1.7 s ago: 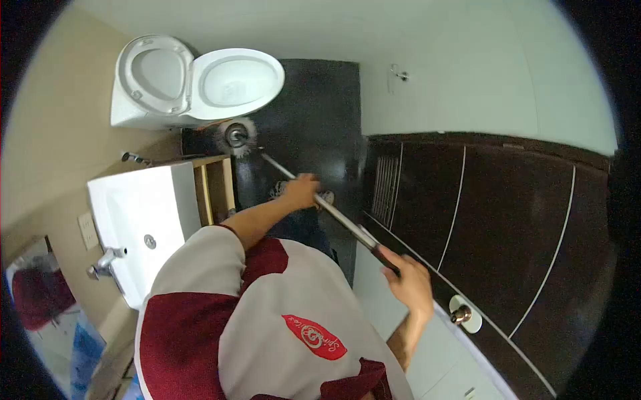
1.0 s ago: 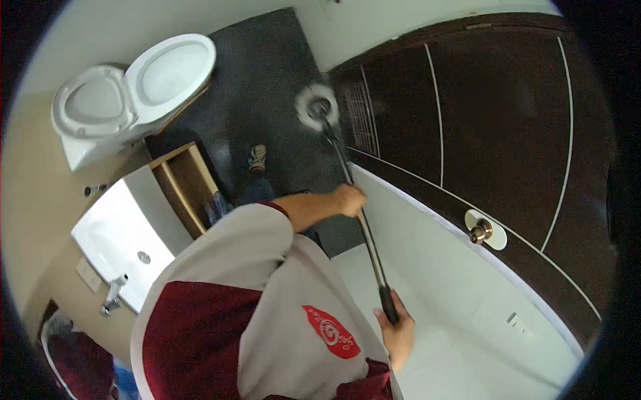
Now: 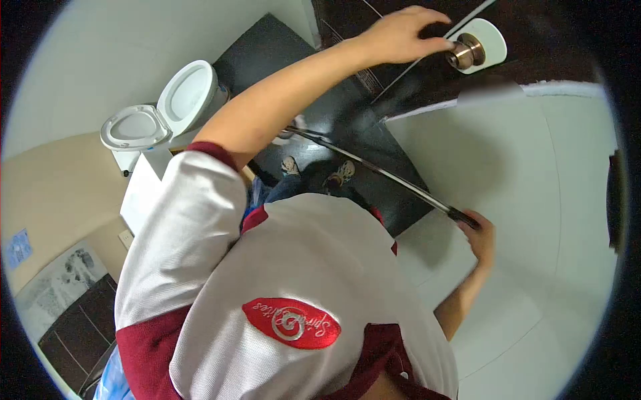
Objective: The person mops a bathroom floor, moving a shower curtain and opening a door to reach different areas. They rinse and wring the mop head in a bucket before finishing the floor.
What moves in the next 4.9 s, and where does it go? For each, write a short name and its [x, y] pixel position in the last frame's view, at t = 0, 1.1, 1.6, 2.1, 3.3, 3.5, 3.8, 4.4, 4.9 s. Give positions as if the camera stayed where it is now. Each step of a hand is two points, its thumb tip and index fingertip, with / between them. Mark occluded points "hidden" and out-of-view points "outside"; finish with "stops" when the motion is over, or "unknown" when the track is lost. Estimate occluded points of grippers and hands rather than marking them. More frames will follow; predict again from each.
spin mop with metal handle: [346, 154] [486, 152] [413, 7] outside hidden outside hidden outside outside
left hand: [448, 50]/[444, 21] [198, 137]/[201, 137] [401, 60]/[407, 36] outside outside outside [373, 2]/[368, 6] [393, 32]/[396, 37] outside
right hand: [461, 224]/[465, 213] [527, 136]/[539, 143] unknown

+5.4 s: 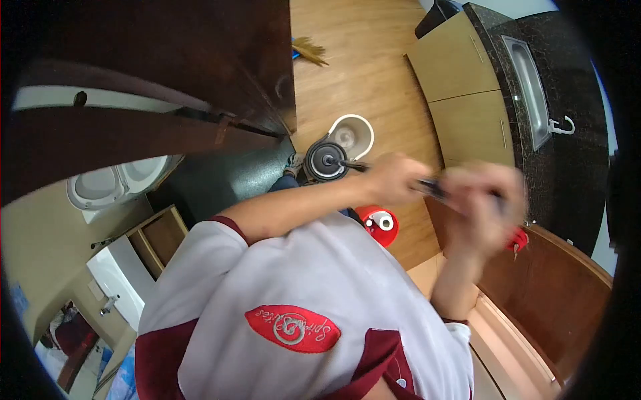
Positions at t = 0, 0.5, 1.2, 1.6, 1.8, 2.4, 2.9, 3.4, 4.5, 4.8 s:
spin mop with metal handle: [423, 186] [383, 197] [394, 196] [385, 196] [389, 202] [367, 222] [322, 245] [229, 268] [187, 274] [190, 264]
left hand: [422, 197]/[422, 188] [430, 215]/[431, 206] [331, 160]/[325, 139] [346, 157]/[339, 171] [351, 161]/[344, 178] [351, 171]/[353, 177] [335, 170]/[335, 177] [252, 199]/[258, 203] [211, 240]/[207, 236] [211, 232]/[203, 230]
right hand: [484, 203]/[488, 191] [478, 201]/[481, 193] [500, 182]/[511, 173] unknown

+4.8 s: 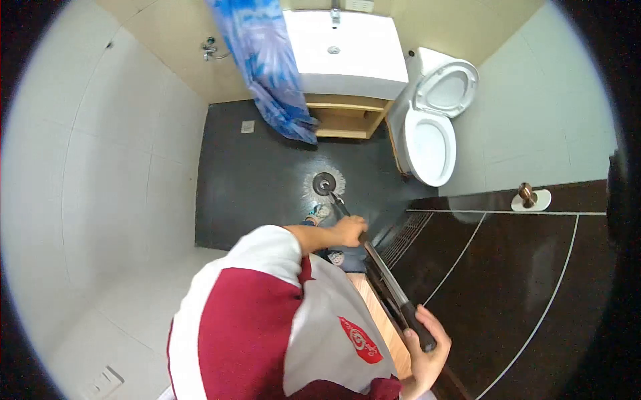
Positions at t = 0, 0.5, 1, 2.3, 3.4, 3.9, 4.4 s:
spin mop with metal handle: [366, 245] [356, 221] [331, 148] [409, 192] [302, 225] [330, 207] [367, 209]
blue patterned shower curtain: [265, 65] [265, 65] [260, 12] outside [186, 185] stops
left hand: [360, 243]/[364, 232] [370, 242]/[377, 237] [225, 22]/[221, 24] unknown
right hand: [408, 334]/[422, 317] [415, 325]/[427, 308] [417, 167]/[424, 148] [460, 172]/[461, 159] [356, 255]/[352, 237] [382, 259]/[378, 227] [409, 264]/[404, 241]

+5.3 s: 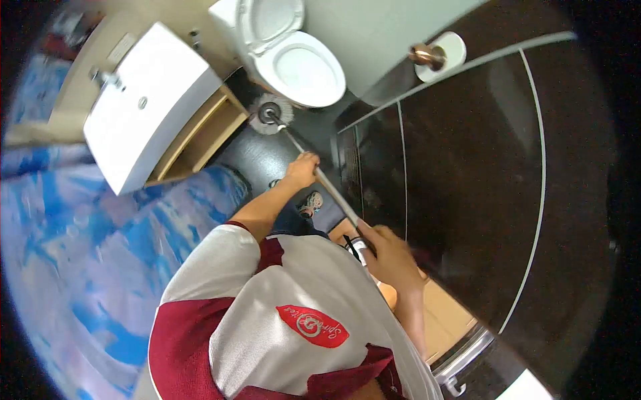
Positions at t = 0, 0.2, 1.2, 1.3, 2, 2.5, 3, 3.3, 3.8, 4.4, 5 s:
spin mop with metal handle: [319, 173] [322, 176] [382, 196] [375, 196] [343, 226] [353, 229] [304, 148] [217, 103] [204, 34] [216, 42] [226, 36]
white mop bucket with spinner basket: [358, 250] [358, 250] [358, 250] [358, 250] [348, 274] [357, 286] [342, 291] [333, 267] [341, 130] [312, 75] [313, 56]
left hand: [317, 172]/[318, 165] [325, 198]/[327, 191] [394, 193]/[383, 191] [388, 185]/[379, 183] [408, 186]/[405, 165] [400, 159]/[397, 146] [294, 125]/[293, 128] [245, 108]/[251, 101] [187, 35]/[231, 20] [228, 48]/[245, 31] [238, 41]/[252, 25]
right hand: [365, 250]/[362, 222] [376, 279]/[377, 254] [365, 322]/[367, 323] [360, 315]/[362, 315] [346, 272]/[340, 279] [353, 303]/[354, 307] [356, 313]/[372, 302] [365, 291]/[382, 263] [364, 108]/[366, 97] [321, 46]/[325, 50] [320, 40]/[324, 43]

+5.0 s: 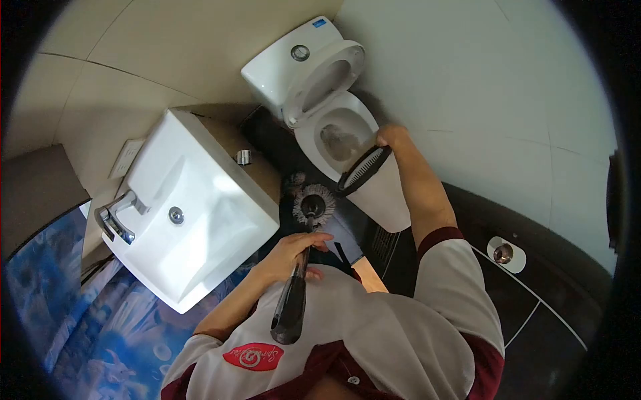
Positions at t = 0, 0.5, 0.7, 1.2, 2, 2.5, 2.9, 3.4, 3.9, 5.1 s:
spin mop with metal handle: [303, 255] [308, 255] [311, 258] [362, 276] [393, 321] [396, 326] [382, 331] [376, 328] [378, 331] [405, 365]
white mop bucket with spinner basket: [375, 182] [374, 173] [383, 192] [409, 303] [373, 356] [389, 362] [381, 342] [348, 359] [344, 390] hidden
left hand: [321, 278]/[329, 237] [327, 271]/[336, 235] [333, 273]/[343, 241] [367, 265]/[364, 260] [398, 321]/[396, 318] [394, 327]/[392, 324] [387, 337]/[387, 336] [379, 338]/[381, 335] [377, 334]/[378, 331] [351, 259]/[347, 243]
right hand: [382, 144]/[385, 140] [385, 144]/[387, 140] [394, 174]/[395, 159] [392, 289]/[401, 280] [357, 357]/[361, 357] [364, 347]/[362, 348] [363, 318]/[354, 319] [344, 346]/[338, 348] [386, 344]/[388, 334] [429, 389]/[425, 383]

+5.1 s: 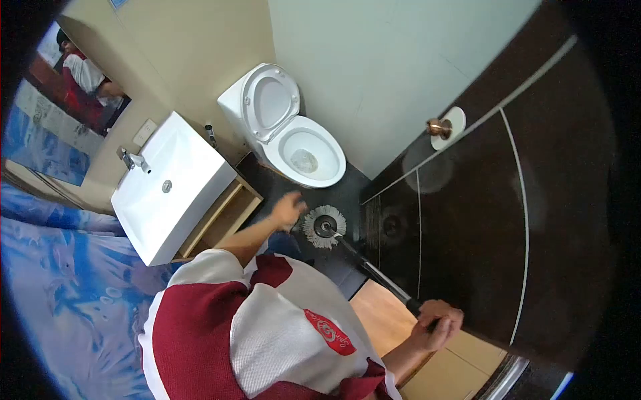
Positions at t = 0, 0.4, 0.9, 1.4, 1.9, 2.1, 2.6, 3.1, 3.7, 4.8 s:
spin mop with metal handle: [369, 267] [351, 182] [340, 154] [343, 148] [358, 160] [357, 161] [353, 152] [352, 149] [352, 149] [354, 155]
left hand: [303, 206]/[299, 195] [228, 91]/[230, 88] [238, 94]/[243, 86] [239, 94]/[246, 87] [244, 97]/[250, 89] [243, 99]/[250, 92] stops
right hand: [449, 321]/[438, 315] [489, 186]/[478, 184] [465, 121]/[455, 124] [456, 114]/[443, 113] [475, 158]/[462, 154] [473, 155]/[461, 150] [468, 141]/[454, 137] [467, 139]/[452, 134] [467, 141]/[453, 137] [471, 153]/[456, 148]

